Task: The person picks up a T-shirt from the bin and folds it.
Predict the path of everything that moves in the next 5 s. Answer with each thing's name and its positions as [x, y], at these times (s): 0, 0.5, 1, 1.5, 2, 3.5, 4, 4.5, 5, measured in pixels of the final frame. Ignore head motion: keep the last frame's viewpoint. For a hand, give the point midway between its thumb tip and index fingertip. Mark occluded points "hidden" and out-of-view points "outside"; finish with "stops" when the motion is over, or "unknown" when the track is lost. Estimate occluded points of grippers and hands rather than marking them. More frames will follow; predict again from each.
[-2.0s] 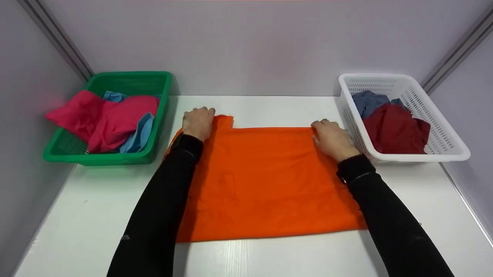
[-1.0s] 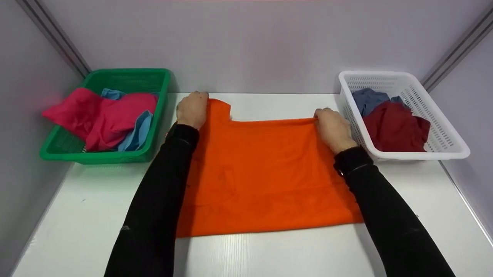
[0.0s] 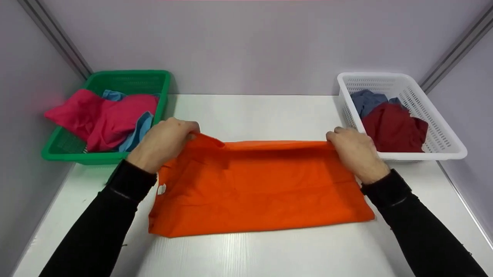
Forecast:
orange T-shirt: [260, 187] [260, 190] [261, 190] [260, 190] [260, 181] [262, 180] [263, 180] [267, 181] [270, 181]
left hand: [194, 136] [196, 178] [213, 174] [227, 180] [231, 162] [241, 162] [250, 172] [252, 167] [257, 171]
right hand: [335, 143] [335, 162] [308, 168] [283, 181] [283, 179] [274, 184] [277, 183] [272, 188] [276, 192]

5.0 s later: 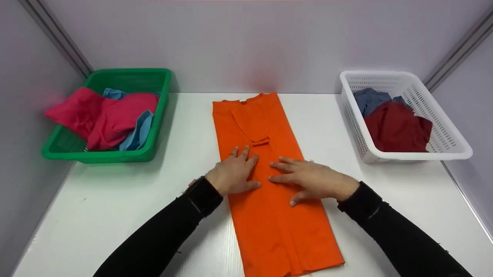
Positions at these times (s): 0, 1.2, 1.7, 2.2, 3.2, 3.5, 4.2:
orange T-shirt: [271, 181] [269, 171] [270, 171] [270, 171] [271, 161] [270, 161] [271, 157]
left hand: [259, 170] [262, 162] [253, 175] [229, 204] [254, 205] [249, 199] [249, 152]
right hand: [277, 192] [274, 178] [284, 183] [308, 198] [296, 192] [310, 190] [302, 155]

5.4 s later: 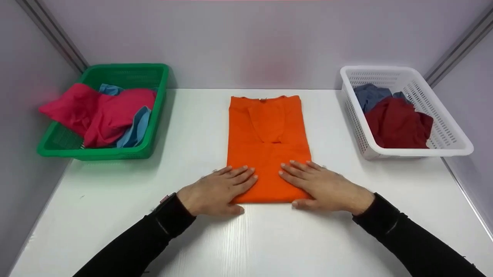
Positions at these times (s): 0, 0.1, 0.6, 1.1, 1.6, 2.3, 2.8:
orange T-shirt: [268, 151] [268, 151] [268, 146] [268, 131] [273, 157] [268, 154] [267, 157]
left hand: [249, 193] [246, 193] [242, 182] [238, 151] [237, 136] [232, 125] unknown
right hand: [284, 188] [286, 190] [292, 179] [307, 152] [311, 141] [293, 124] unknown

